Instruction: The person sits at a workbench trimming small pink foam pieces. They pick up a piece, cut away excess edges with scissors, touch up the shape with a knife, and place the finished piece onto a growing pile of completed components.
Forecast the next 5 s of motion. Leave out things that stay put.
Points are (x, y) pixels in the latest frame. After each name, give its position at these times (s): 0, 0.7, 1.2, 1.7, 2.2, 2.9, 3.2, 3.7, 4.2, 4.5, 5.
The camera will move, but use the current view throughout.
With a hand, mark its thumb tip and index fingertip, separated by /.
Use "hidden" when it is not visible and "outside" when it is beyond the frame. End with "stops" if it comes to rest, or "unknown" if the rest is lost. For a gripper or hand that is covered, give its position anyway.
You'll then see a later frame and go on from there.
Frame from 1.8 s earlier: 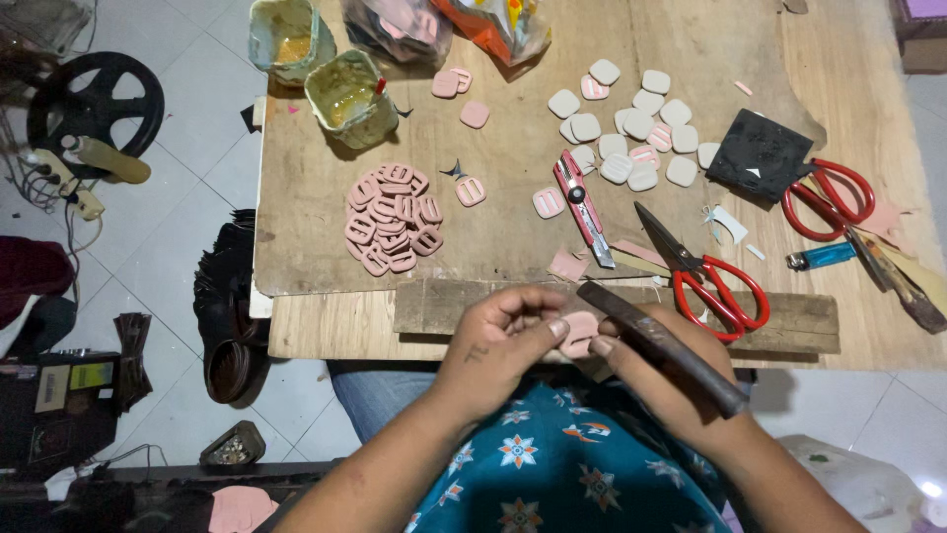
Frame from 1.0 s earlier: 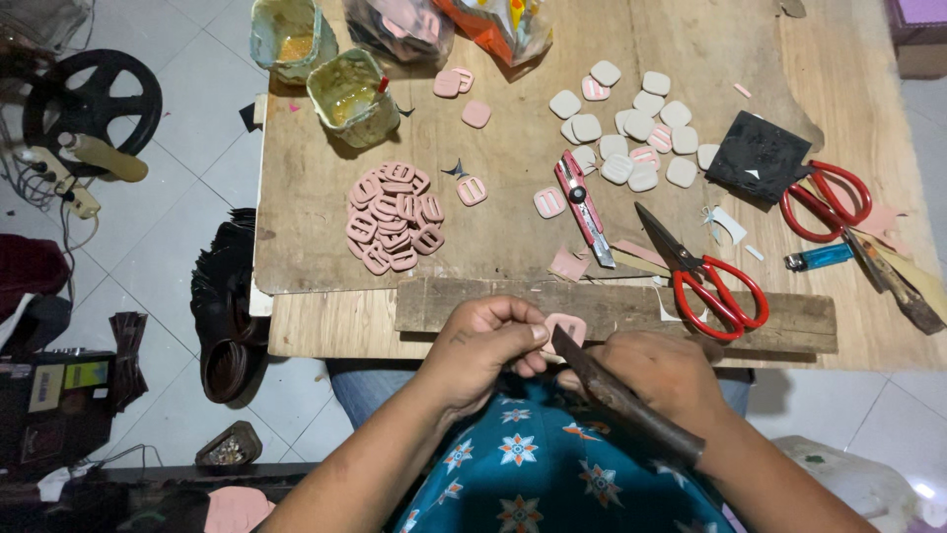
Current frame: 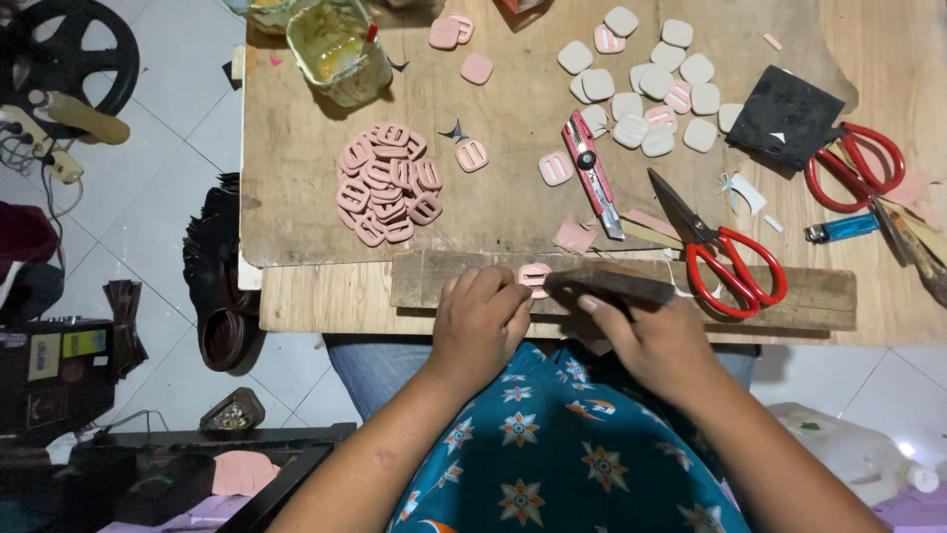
dark hammer with wooden handle: (613, 287) (596, 302) (627, 298) (613, 286) (597, 296) (688, 325) (641, 367) (627, 370) (618, 366) (605, 372) (621, 364)
pink slotted buckle piece: (534, 280) (537, 281) (539, 288) (537, 284) (535, 285) (534, 281) (544, 289) (561, 305) (547, 288) (554, 294) (556, 297)
left hand: (528, 303)/(528, 293) (520, 316)/(525, 272) (528, 312)/(544, 265) (544, 309)/(543, 295) (544, 305)/(529, 270) (520, 272)/(535, 265) (538, 300)/(544, 270) (550, 311)/(565, 294) (533, 290)/(543, 268) (544, 295)/(557, 279) (540, 307)/(554, 286)
right hand: (589, 306)/(587, 285) (571, 323)/(564, 303) (616, 320)/(610, 284) (597, 309)/(590, 282) (594, 328)/(582, 281) (633, 348)/(638, 332) (595, 360)/(598, 311) (593, 367)/(581, 328) (591, 361)/(583, 303) (587, 369)/(573, 312) (585, 369)/(582, 328)

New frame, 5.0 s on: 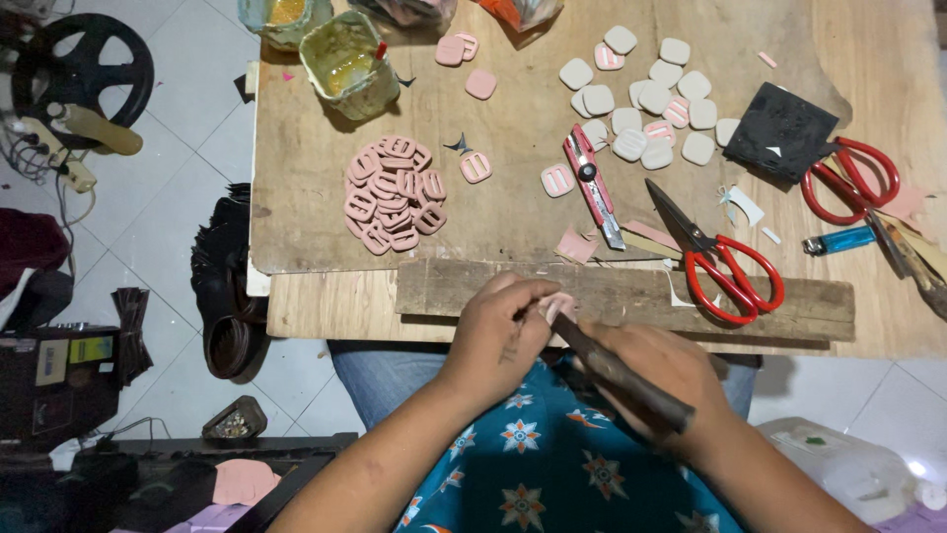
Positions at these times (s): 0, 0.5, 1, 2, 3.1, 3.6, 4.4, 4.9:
dark hammer with wooden handle: (621, 372) (640, 343) (600, 373) (600, 372) (587, 320) (577, 325) (573, 292) (566, 282)
pink slotted buckle piece: (558, 305) (557, 314) (561, 314) (550, 323) (536, 289) (537, 289) (528, 295) (525, 296)
left hand: (542, 315)/(556, 294) (547, 319)/(557, 311) (545, 324)/(558, 309) (538, 327)/(546, 316) (530, 314)/(524, 305) (525, 314)/(521, 304) (534, 320)/(529, 308) (532, 320)/(527, 309)
right hand: (586, 376)/(583, 335) (600, 355)/(598, 324) (580, 380)/(572, 320) (571, 378)/(572, 348) (593, 350)/(576, 306) (580, 348)/(561, 304) (562, 316)/(554, 277) (553, 305)/(545, 279)

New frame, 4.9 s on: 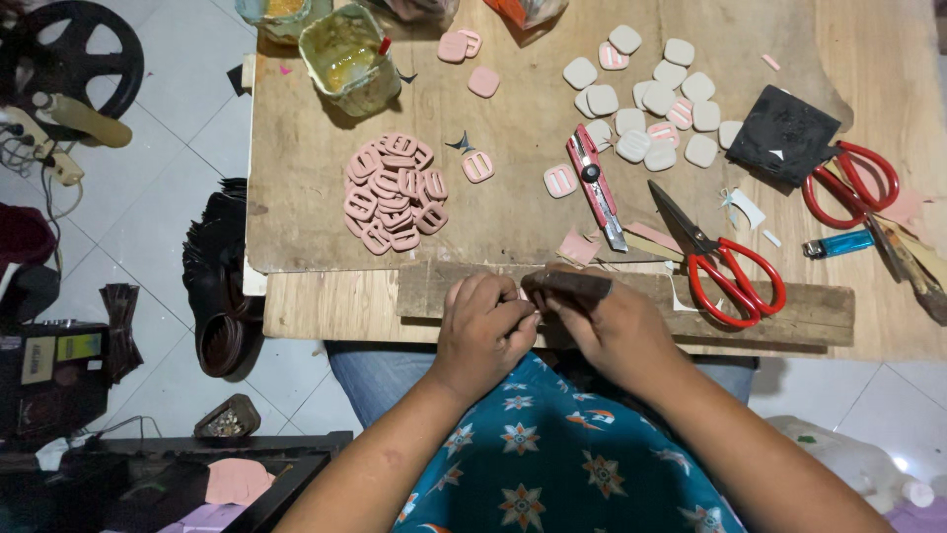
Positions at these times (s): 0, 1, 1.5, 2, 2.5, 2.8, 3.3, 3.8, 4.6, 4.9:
dark hammer with wooden handle: (570, 284) (622, 292) (635, 281) (636, 284) (636, 287) (634, 278) (560, 222) (596, 269) stops
pink slotted buckle piece: (525, 298) (494, 249) (477, 247) hidden hidden hidden hidden hidden hidden hidden
pink rounded square piece: (476, 166) (476, 166) (476, 166) (476, 166) (486, 170) (492, 172) (498, 192) (512, 257) (545, 245) (544, 245)
red-handled scissors: (709, 250) (709, 250) (709, 250) (709, 250) (709, 250) (709, 250) (709, 250) (698, 248) (628, 350) (616, 353)
left hand: (532, 321)/(528, 310) (486, 253)/(480, 247) (476, 258)/(468, 242) (463, 229)/(447, 222) (483, 179)/(477, 179) (494, 187)/(479, 180) (491, 198)/(495, 175) (504, 263)/(506, 240) (529, 251)/(522, 223) (531, 252)/(527, 233)
right hand: (555, 307)/(546, 280) (602, 304)/(598, 286) (611, 302)/(601, 307) (609, 308)/(597, 306) (607, 311)/(596, 307) (603, 297)/(590, 290) (558, 260)/(561, 239) (688, 264)/(702, 240) (629, 403)/(629, 345) (613, 393)/(605, 357)

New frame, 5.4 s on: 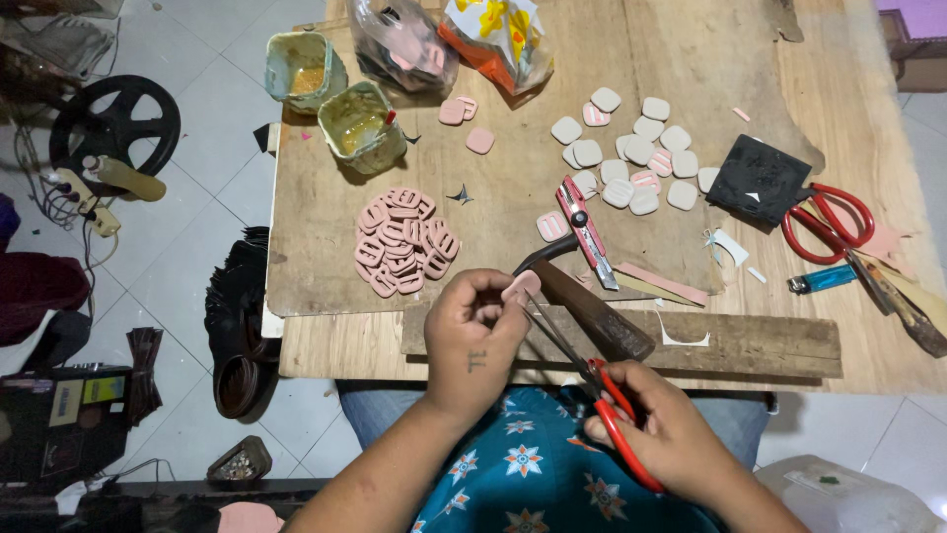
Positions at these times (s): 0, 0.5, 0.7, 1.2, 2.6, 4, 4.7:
pink rounded square piece: (521, 289) (519, 290) (525, 288) (534, 293) (536, 289) (530, 303) (532, 304)
red-handled scissors: (593, 378) (587, 382) (596, 384) (610, 390) (606, 386) (615, 395) (619, 396)
right hand: (590, 428)/(593, 385) (587, 433)/(591, 394) (595, 432)/(591, 392) (615, 434)/(607, 398) (611, 414)/(591, 405) (625, 416)/(600, 412) (629, 419)/(599, 413)

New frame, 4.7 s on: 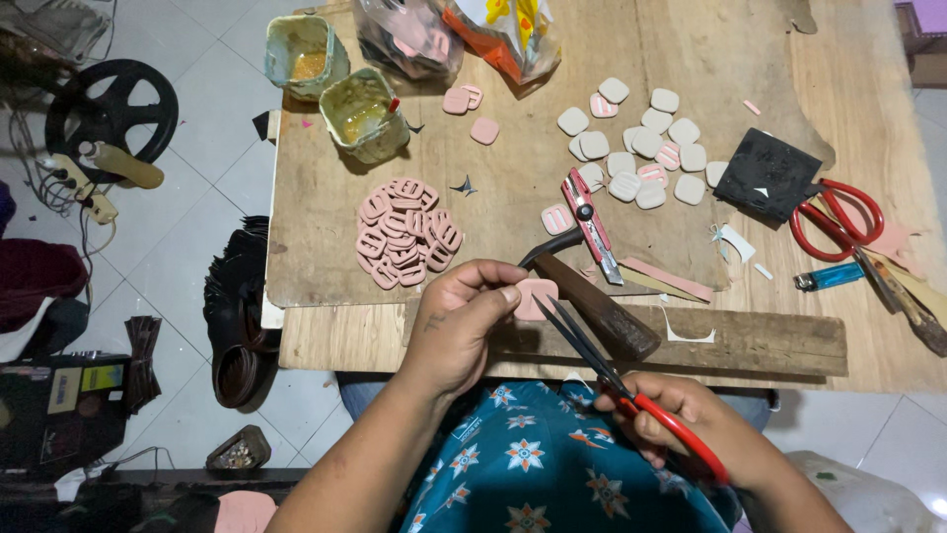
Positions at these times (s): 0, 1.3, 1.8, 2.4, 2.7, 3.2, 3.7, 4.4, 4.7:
pink rounded square piece: (536, 299) (535, 285) (533, 287) (530, 289) (529, 289) (527, 283) (529, 293) (521, 292) (531, 279)
red-handled scissors: (621, 392) (619, 386) (603, 375) (600, 370) (600, 367) (605, 370) (605, 374) (603, 380) (609, 393)
left hand: (513, 292)/(523, 276) (524, 292)/(532, 271) (525, 296)/(524, 283) (519, 291)/(519, 286) (518, 292)/(516, 287) (502, 275)/(515, 281) (503, 276)/(519, 291) (502, 281)/(521, 278) (517, 292)/(517, 267)
right hand: (631, 415)/(600, 409) (617, 428)/(610, 398) (595, 425)/(612, 368) (598, 417)/(606, 375) (592, 415)/(611, 371) (595, 420)/(621, 375) (605, 425)/(616, 372) (611, 435)/(621, 397) (614, 435)/(601, 400)

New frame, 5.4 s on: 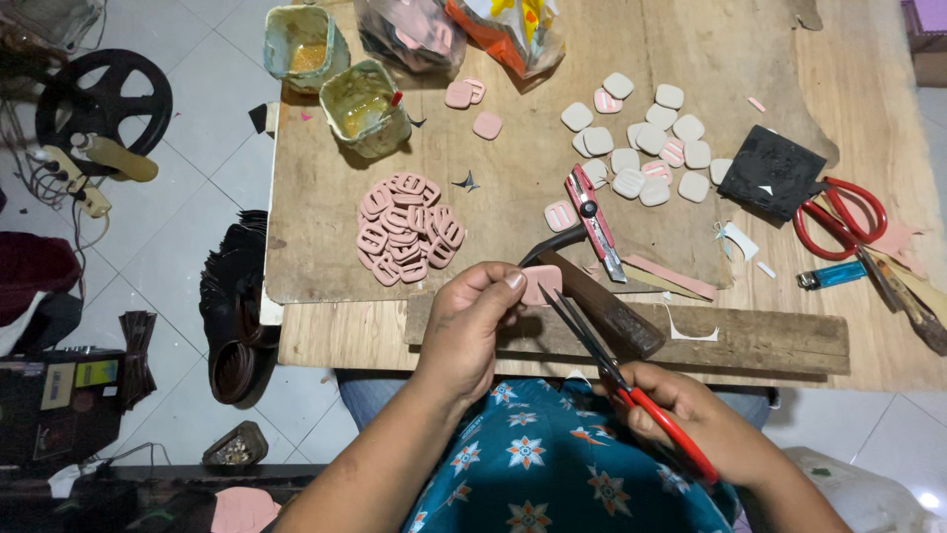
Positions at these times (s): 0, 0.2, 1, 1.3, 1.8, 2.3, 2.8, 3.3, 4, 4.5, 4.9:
pink rounded square piece: (540, 284) (543, 281) (538, 296) (538, 294) (543, 281) (542, 283) (541, 280) (522, 269) (534, 293) stops
left hand: (518, 277)/(528, 279) (516, 281)/(528, 282) (518, 284)/(530, 295) (516, 284)/(530, 297) (524, 288)/(529, 287) (525, 288)/(530, 289) (521, 286)/(530, 284) (512, 282)/(509, 249) (509, 278)/(525, 287) (510, 278)/(529, 297) (510, 276)/(525, 283)
right hand: (624, 415)/(610, 402) (626, 404)/(601, 393) (621, 417)/(623, 407) (619, 418)/(620, 411) (620, 420)/(607, 404) (617, 408)/(600, 404) (612, 408)/(600, 397) (616, 418)/(614, 409) (615, 423)/(604, 403) (605, 423)/(621, 410) (601, 426)/(621, 412)

